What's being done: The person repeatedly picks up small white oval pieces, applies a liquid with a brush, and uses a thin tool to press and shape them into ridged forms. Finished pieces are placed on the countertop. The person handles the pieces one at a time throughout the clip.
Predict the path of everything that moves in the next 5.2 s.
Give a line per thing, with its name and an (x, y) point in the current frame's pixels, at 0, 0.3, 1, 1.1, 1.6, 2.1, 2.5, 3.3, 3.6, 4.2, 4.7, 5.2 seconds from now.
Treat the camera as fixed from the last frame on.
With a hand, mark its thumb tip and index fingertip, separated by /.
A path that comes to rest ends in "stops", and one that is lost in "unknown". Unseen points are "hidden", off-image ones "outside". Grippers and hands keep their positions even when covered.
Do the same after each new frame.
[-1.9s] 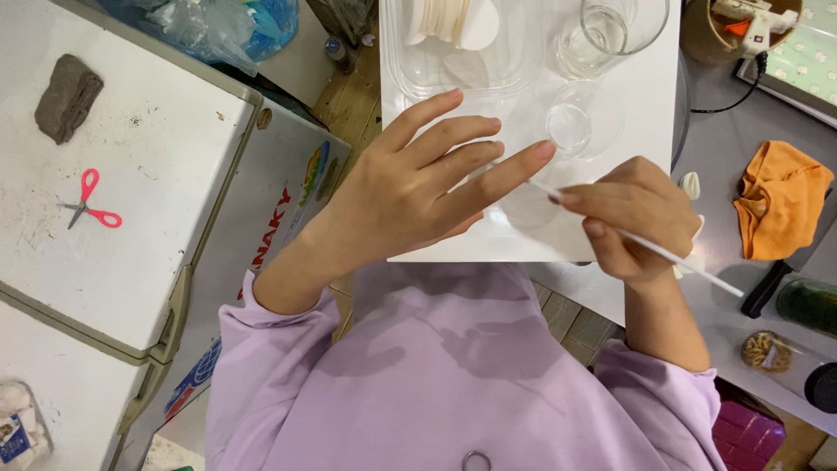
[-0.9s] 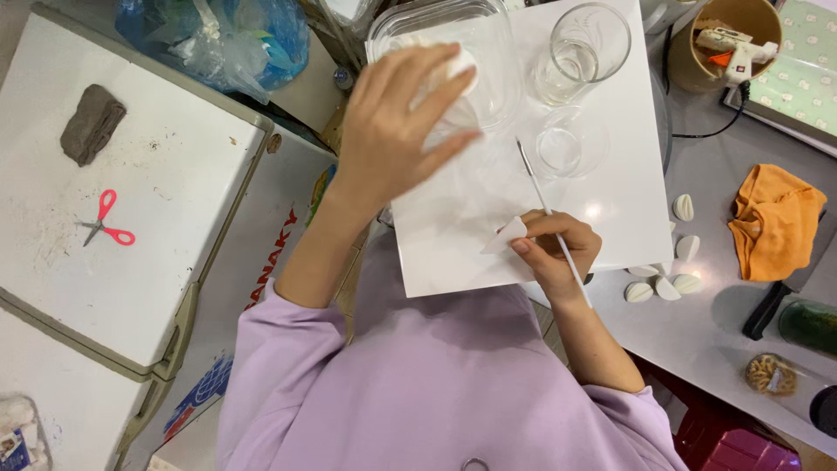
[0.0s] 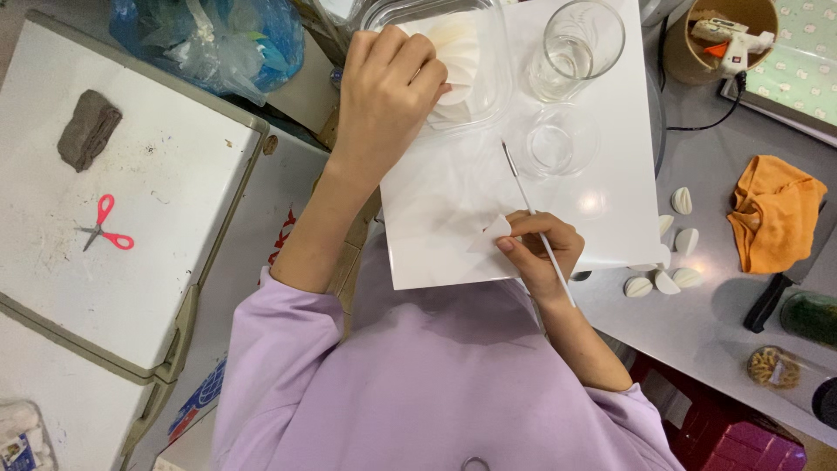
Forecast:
thin white paintbrush: (538, 224) (537, 224) (537, 224) (537, 225) (537, 224) (537, 225) (574, 210) (564, 189) (562, 190) (557, 191) (526, 197) (507, 222)
folded white oval piece: (492, 234) (491, 234) (491, 235) (491, 235) (491, 236) (492, 236) (511, 219) (501, 186) (501, 185) (496, 186) (465, 202) (462, 235)
white oval piece: hidden hidden hidden hidden hidden hidden (500, 173) (496, 178) (496, 178) (492, 182) (463, 202) (459, 236)
left hand: (444, 87)/(436, 78) (437, 81)/(445, 61) (434, 79)/(434, 71) (430, 80)/(434, 68) (435, 85)/(435, 70) (448, 88)/(430, 90) (476, 176)/(464, 175) (476, 191)/(470, 196) (478, 191)/(469, 196) (480, 201)/(473, 190) (459, 200)/(425, 188) (456, 241)/(445, 231)
right hand: (498, 238)/(510, 235) (498, 237)/(510, 234) (498, 237)/(508, 234) (499, 238)/(509, 234) (498, 239)/(509, 235) (499, 239)/(510, 235) (518, 224)/(548, 224) (505, 187)/(536, 193) (503, 190)/(534, 193) (498, 195)/(528, 197) (475, 206)/(494, 193) (471, 220)/(481, 223)

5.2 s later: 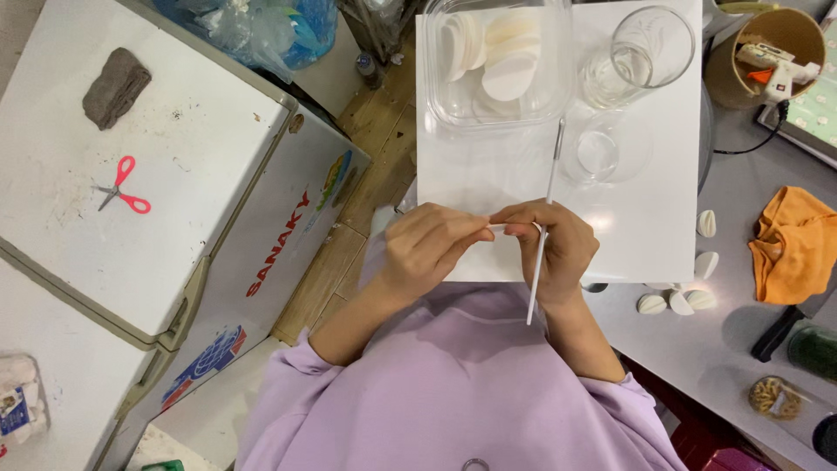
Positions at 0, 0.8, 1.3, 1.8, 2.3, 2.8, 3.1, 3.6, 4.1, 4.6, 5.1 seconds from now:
thin white paintbrush: (545, 220) (572, 234) (568, 235) (555, 239) (559, 235) (481, 196) (479, 194) (500, 205) (505, 207) (531, 219) (505, 213)
folded white oval piece: (497, 228) (520, 252) (518, 249) (500, 247) (489, 229) (484, 221) (481, 216) (475, 205) stops
white oval piece: hidden hidden hidden hidden (474, 119) (414, 198) (415, 206) (431, 187) (438, 202) (479, 208) (448, 204)
left hand: (491, 233)/(482, 221) (492, 98)/(500, 58) (497, 98)/(505, 67) (487, 98)/(484, 69) (479, 124)/(477, 110) (386, 174)/(408, 166) (385, 172)/(407, 167) (426, 189)/(430, 178) (420, 191)/(409, 186) (439, 219)/(444, 177) (433, 232)/(422, 171)
right hand: (508, 213)/(517, 218) (529, 228)/(542, 226) (531, 226)/(536, 227) (523, 223)/(528, 227) (511, 215)/(527, 216) (450, 207)/(450, 204) (453, 220)/(455, 216) (440, 202)/(465, 202) (457, 206)/(466, 208) (495, 206)/(499, 209) (468, 207)/(472, 211)

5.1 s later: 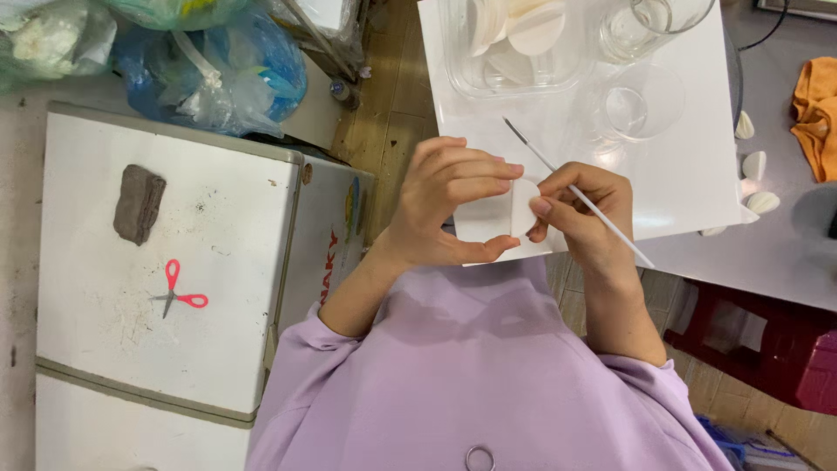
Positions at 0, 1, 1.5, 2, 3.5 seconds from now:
thin white paintbrush: (578, 194) (557, 190) (661, 211) (701, 4) (575, 215)
folded white oval piece: (584, 207) (584, 207) (584, 207) (584, 207) (550, 210)
white oval piece: (524, 207) (498, 187) (485, 180) (487, 179) (495, 173)
left hand: (523, 240)/(503, 189) (473, 196)/(493, 172) (460, 176)/(478, 172) (463, 172)/(480, 172) (461, 166)/(494, 166)
right hand: (537, 201)/(542, 203) (481, 205)/(499, 205) (645, 211)/(632, 151) outside (561, 221)/(557, 202)

